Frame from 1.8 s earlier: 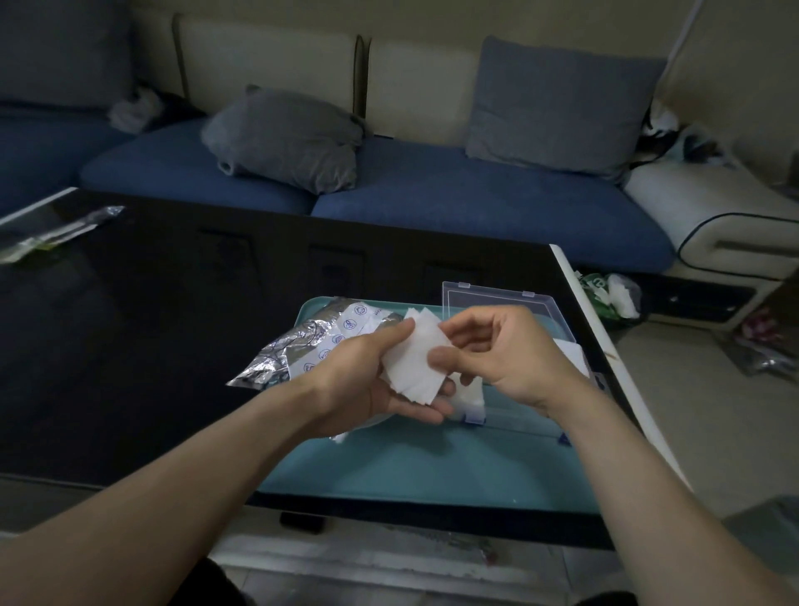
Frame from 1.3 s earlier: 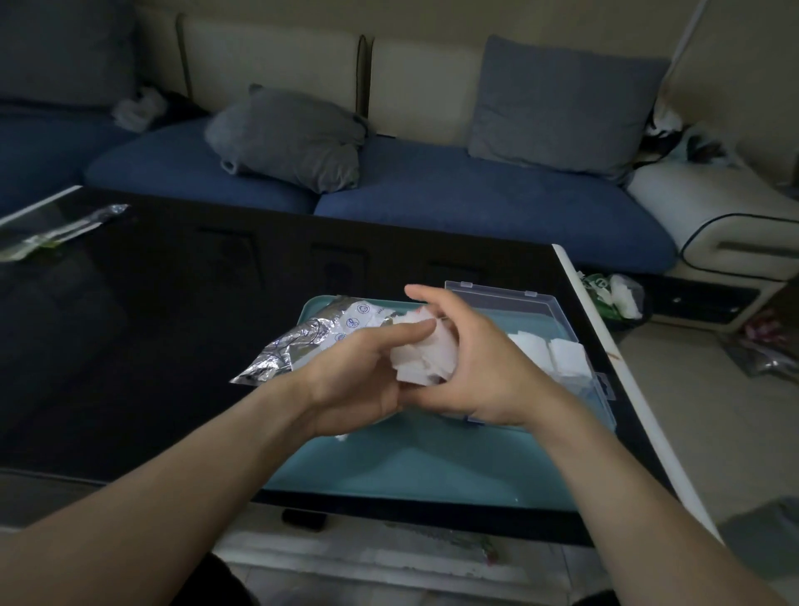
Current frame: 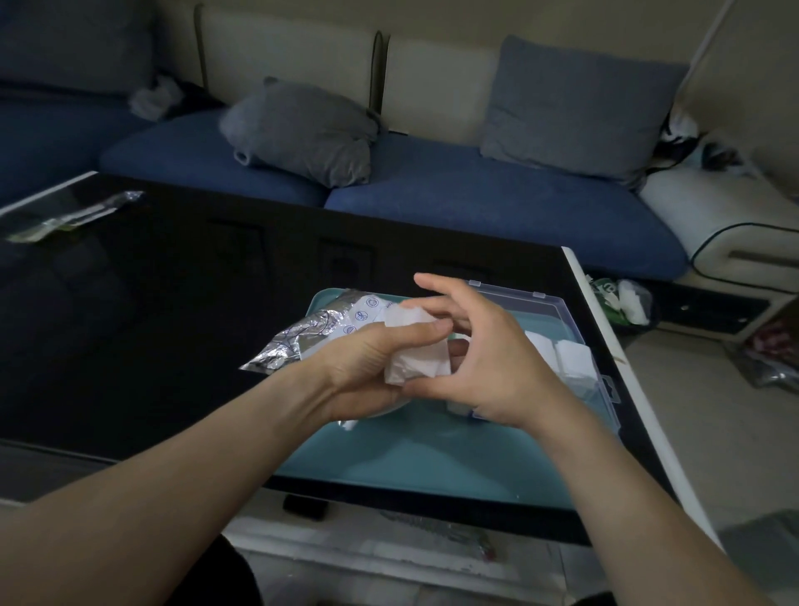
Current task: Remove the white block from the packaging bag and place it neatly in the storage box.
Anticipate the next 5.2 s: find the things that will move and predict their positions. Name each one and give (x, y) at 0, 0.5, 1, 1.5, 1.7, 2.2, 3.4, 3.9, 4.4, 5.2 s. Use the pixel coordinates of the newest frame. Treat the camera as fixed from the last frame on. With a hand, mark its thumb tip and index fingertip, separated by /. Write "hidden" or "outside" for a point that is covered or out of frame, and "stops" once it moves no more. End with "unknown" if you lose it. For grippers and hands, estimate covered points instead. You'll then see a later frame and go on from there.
stack of white pads: (417, 346) (417, 352) (425, 345) (429, 338) (423, 342) (406, 339) (408, 354) (416, 345) (410, 356) (444, 366)
left hand: (450, 328)/(479, 330) (438, 339)/(452, 348) (428, 330)/(434, 341) (415, 293)/(446, 330) (442, 309)/(455, 339) (410, 320)/(421, 329) (464, 338)/(468, 338) (468, 346)/(471, 340) (457, 339)/(464, 347) (451, 450)/(474, 431)
right hand: (400, 395)/(413, 279) (442, 357)/(444, 340) (448, 342)/(451, 339) (456, 343)/(453, 326) (433, 352)/(446, 341) (473, 317)/(475, 306) (391, 411)/(408, 271) (415, 389)/(407, 303) (390, 414)/(391, 286) (453, 360)/(449, 347)

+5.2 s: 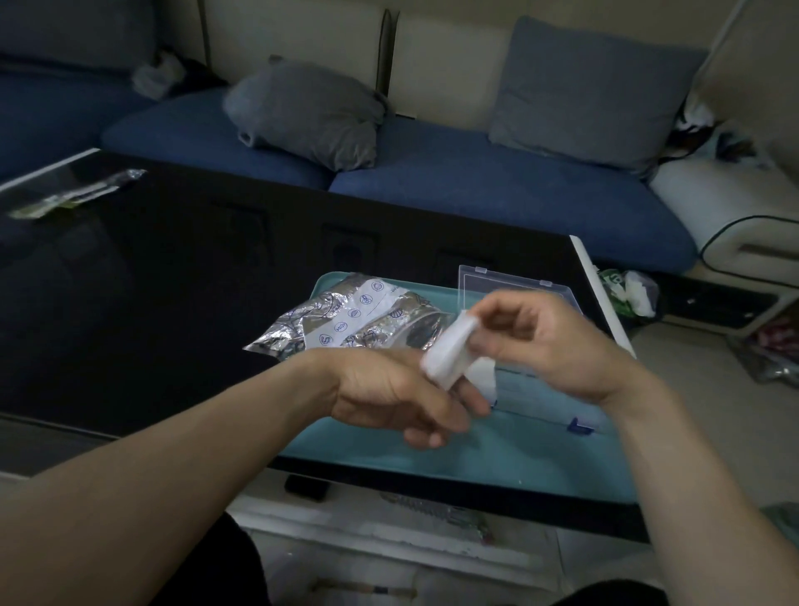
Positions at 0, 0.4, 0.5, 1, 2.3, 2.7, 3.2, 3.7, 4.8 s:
silver foil packaging bag: (350, 321) (350, 321) (350, 321) (350, 321) (357, 329) (350, 323) (347, 338) (319, 321) (319, 321)
stack of white pads: (451, 350) (510, 352) (492, 355) (480, 369) stops
stack of white pads: hidden hidden hidden hidden hidden hidden (395, 330) (454, 269) (432, 308)
left hand: (456, 433)/(480, 416) (459, 367)/(468, 350) (459, 376)/(463, 359) (462, 390)/(467, 369) (339, 302)/(337, 317) (338, 302)/(336, 320) (340, 300)/(336, 320) (438, 264)/(429, 266) (422, 292)/(435, 301)
right hand: (461, 344)/(457, 331) (517, 343)/(510, 333) (496, 344)/(502, 338) (471, 355)/(501, 366) (364, 353)/(381, 326) (351, 352)/(360, 337) (407, 331)/(410, 312) (472, 284)/(470, 265) (481, 286)/(488, 273)

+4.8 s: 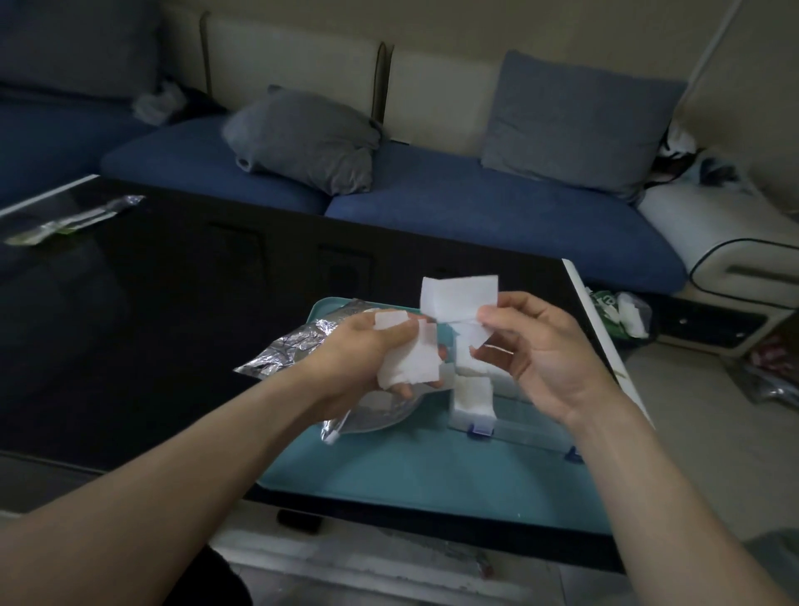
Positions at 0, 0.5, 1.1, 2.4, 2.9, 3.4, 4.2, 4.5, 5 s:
stack of white pads: (427, 337) (419, 324) (417, 331) (416, 331) (403, 328) (408, 321) (422, 338) (414, 312) (427, 316)
left hand: (417, 322)/(430, 330) (411, 305)/(422, 310) (415, 316)/(430, 315) (415, 312)/(423, 306) (380, 276)/(436, 314) (371, 275)/(413, 308) (400, 298)/(427, 325) (380, 272)/(403, 302) (403, 300)/(433, 329)
right hand: (475, 316)/(482, 304) (447, 312)/(452, 320) (434, 319)/(440, 329) (464, 304)/(459, 306) (403, 329)/(415, 321) (419, 321)/(438, 322) (434, 343)/(449, 331) (420, 330)/(430, 328) (392, 330)/(398, 336)

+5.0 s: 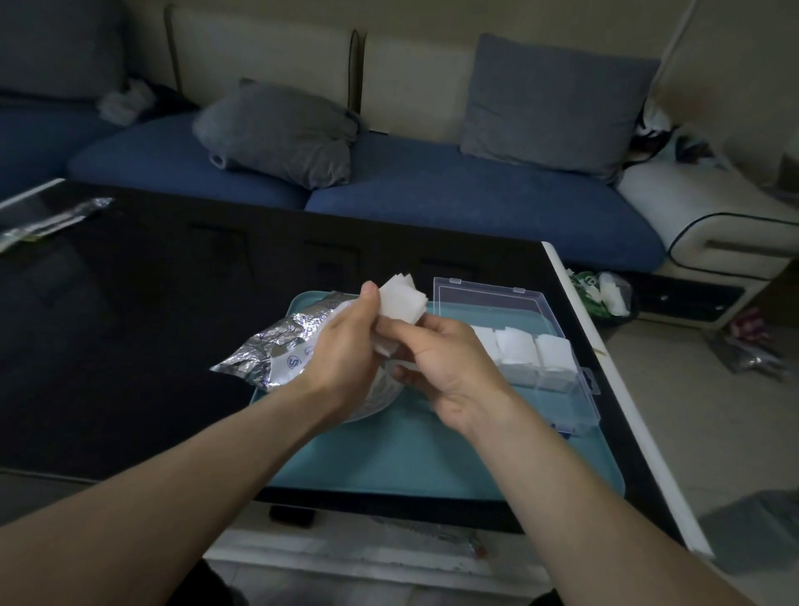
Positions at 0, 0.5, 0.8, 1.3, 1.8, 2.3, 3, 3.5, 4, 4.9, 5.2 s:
stack of white pads: (399, 304) (403, 315) (408, 325) (387, 335) (391, 346) (387, 356) (392, 357) (395, 356) (399, 390) (392, 360) (398, 344)
left hand: (375, 288)/(406, 316) (382, 299)/(406, 304) (378, 294)/(404, 310) (395, 318)/(401, 327) (419, 331)/(408, 339) (433, 344)/(441, 331) (441, 331)/(452, 329) (436, 337)/(446, 333) (437, 406)/(438, 380) (432, 324)/(447, 327) (438, 333)/(454, 324)
right hand: (365, 319)/(372, 325) (397, 326)/(415, 311) (428, 319)/(422, 317) (389, 338)/(399, 320) (368, 396)/(365, 301) (374, 399)/(368, 306) (378, 400)/(380, 317) (369, 407)/(374, 302) (391, 352)/(388, 348) (387, 394)/(393, 286) (379, 391)/(381, 288)

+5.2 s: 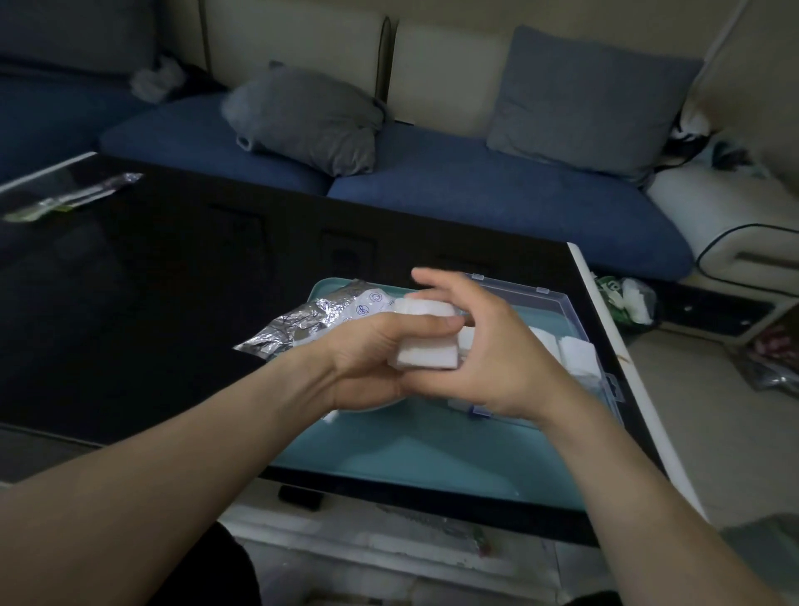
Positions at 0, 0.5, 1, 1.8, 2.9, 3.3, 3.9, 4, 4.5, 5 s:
silver foil packaging bag: (320, 321) (320, 321) (320, 321) (320, 321) (320, 321) (320, 321) (320, 321) (320, 321) (366, 348) (355, 346)
stack of white pads: (426, 335) (414, 350) (421, 349) (404, 384) (529, 384) (522, 393) (511, 394) stops
left hand: (469, 327)/(485, 318) (469, 347)/(475, 340) (470, 346)/(474, 333) (444, 382)/(465, 362) (469, 390)/(475, 386) (475, 397)/(474, 389) (459, 319)/(464, 323) (436, 301)/(431, 291) (355, 325)/(359, 327) (348, 317)/(353, 327)
right hand: (403, 381)/(411, 278) (392, 394)/(394, 302) (396, 396)/(401, 292) (427, 396)/(415, 343) (537, 382)/(528, 363) (514, 384)/(541, 369) (528, 365)/(521, 377) (515, 331)/(507, 333) (449, 357)/(429, 348) (398, 351)/(398, 352)

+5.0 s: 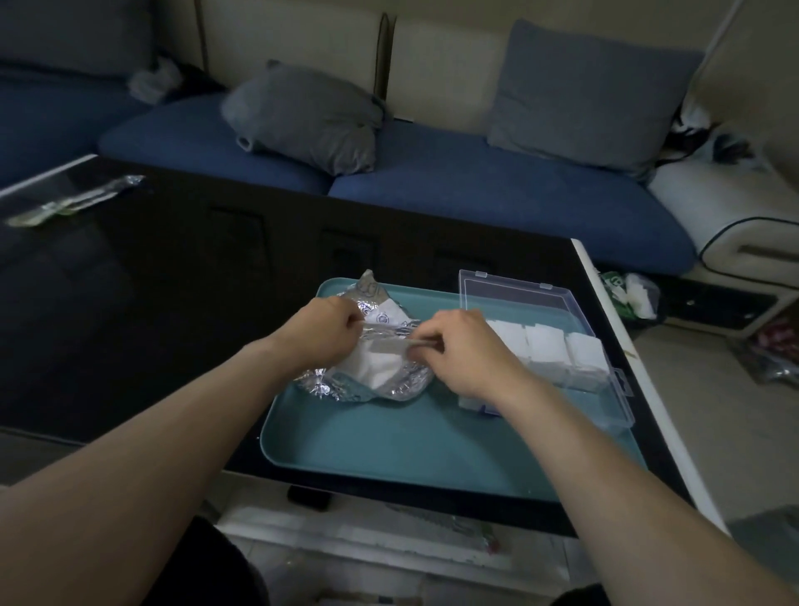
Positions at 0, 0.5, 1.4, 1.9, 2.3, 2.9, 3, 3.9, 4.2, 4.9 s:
silver foil packaging bag: (368, 347) (368, 342) (371, 367) stops
loose bunch of white pads: hidden hidden (441, 311) (422, 306) (390, 286) (401, 302) (417, 311) (463, 324) (449, 325) (449, 317)
small bunch of white pads: hidden hidden (489, 312) (480, 314) (454, 362) (438, 376) stops
left hand: (357, 317)/(361, 327) (362, 322)/(361, 336) (409, 268)/(410, 269) (434, 318)/(415, 287) (406, 286)/(389, 272) (418, 309)/(405, 295) (435, 323)/(423, 301) (430, 337)/(429, 352) (452, 302)/(461, 351) (439, 316)/(453, 323)
right hand: (408, 350)/(408, 352) (374, 371)/(404, 367) (478, 305)/(486, 307) (467, 309)/(476, 305) (469, 347)/(470, 335) (461, 297)/(457, 290) (434, 300)/(439, 294) (465, 319)/(465, 305) (446, 322)/(445, 312) (460, 309)/(462, 288)

